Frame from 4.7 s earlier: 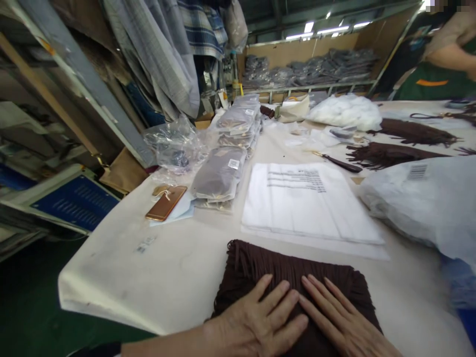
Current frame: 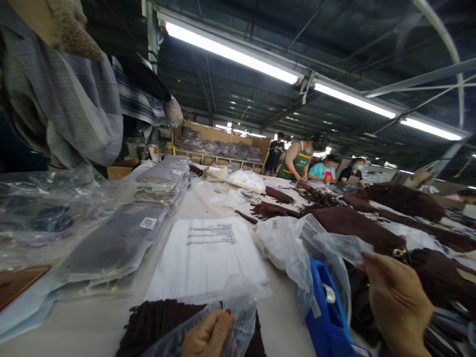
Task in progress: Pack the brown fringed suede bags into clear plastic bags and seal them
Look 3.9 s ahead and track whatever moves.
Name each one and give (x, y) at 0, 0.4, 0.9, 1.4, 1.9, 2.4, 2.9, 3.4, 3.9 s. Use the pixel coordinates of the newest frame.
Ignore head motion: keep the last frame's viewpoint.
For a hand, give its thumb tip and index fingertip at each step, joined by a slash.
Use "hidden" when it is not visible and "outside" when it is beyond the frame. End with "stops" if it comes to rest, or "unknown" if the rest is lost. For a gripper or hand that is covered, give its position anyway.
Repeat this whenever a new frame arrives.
brown fringed suede bag: (186, 335) (186, 335) (186, 335) (186, 335) (186, 335) (186, 335) (186, 335) outside outside
small clear plastic sleeve: (251, 320) (225, 316) outside (205, 356) (243, 336) (248, 306) (192, 343) outside (187, 356)

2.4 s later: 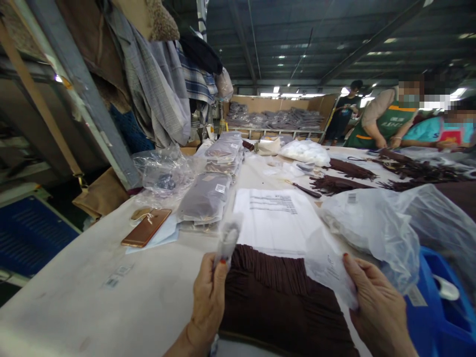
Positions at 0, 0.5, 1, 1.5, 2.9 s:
small clear plastic sleeve: (329, 268) (271, 280) (285, 294) (271, 287) (273, 282)
left hand: (223, 260)/(226, 266) (232, 270)/(238, 262) (270, 297)/(268, 286) (197, 317)/(198, 316) (221, 352)/(226, 340)
right hand: (345, 255)/(338, 262) (295, 264)/(293, 270) (315, 276)/(312, 269) (275, 308)/(273, 279) (254, 332)/(261, 338)

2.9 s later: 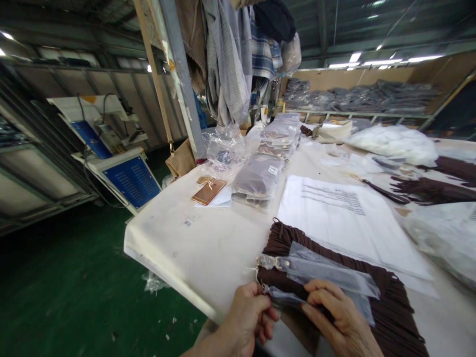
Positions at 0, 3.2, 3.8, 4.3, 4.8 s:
brown fringed suede bag: (335, 296) (327, 277) (317, 278) stops
left hand: (272, 303)/(273, 297) (323, 237)/(326, 229) (314, 233)/(317, 226) (310, 225)/(310, 222) (317, 225)/(316, 225)

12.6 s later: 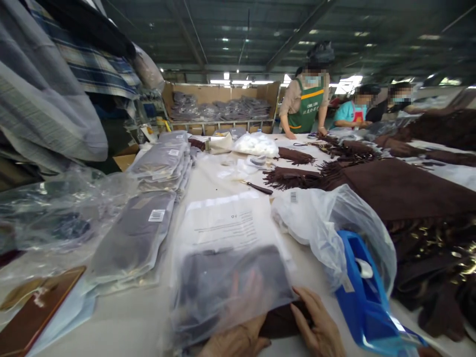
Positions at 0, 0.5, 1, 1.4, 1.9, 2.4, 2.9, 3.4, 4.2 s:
left hand: (266, 343)/(272, 294) (266, 348)/(273, 301) (269, 344)/(271, 304) (270, 344)/(271, 307) (272, 338)/(273, 294) (271, 336)/(290, 313) (294, 337)/(298, 317) (294, 335)/(307, 313) (296, 336)/(309, 312)
right hand: (297, 307)/(293, 289) (312, 314)/(303, 286) (304, 314)/(298, 302) (307, 320)/(300, 310) (284, 326)/(269, 304) unknown

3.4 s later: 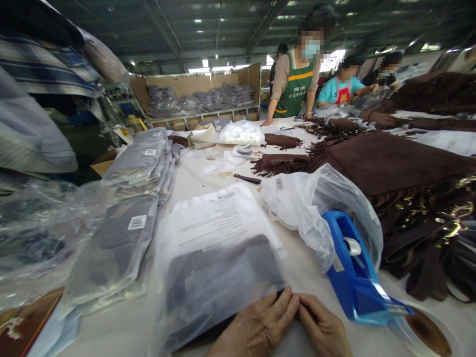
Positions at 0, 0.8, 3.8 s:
brown fringed suede bag: (222, 290) (223, 292) (212, 282)
left hand: (287, 324)/(299, 300) (289, 324)/(300, 299) (146, 341)/(148, 317)
right hand: (297, 306)/(289, 298) (298, 312)/(293, 299) (219, 317)/(187, 317)

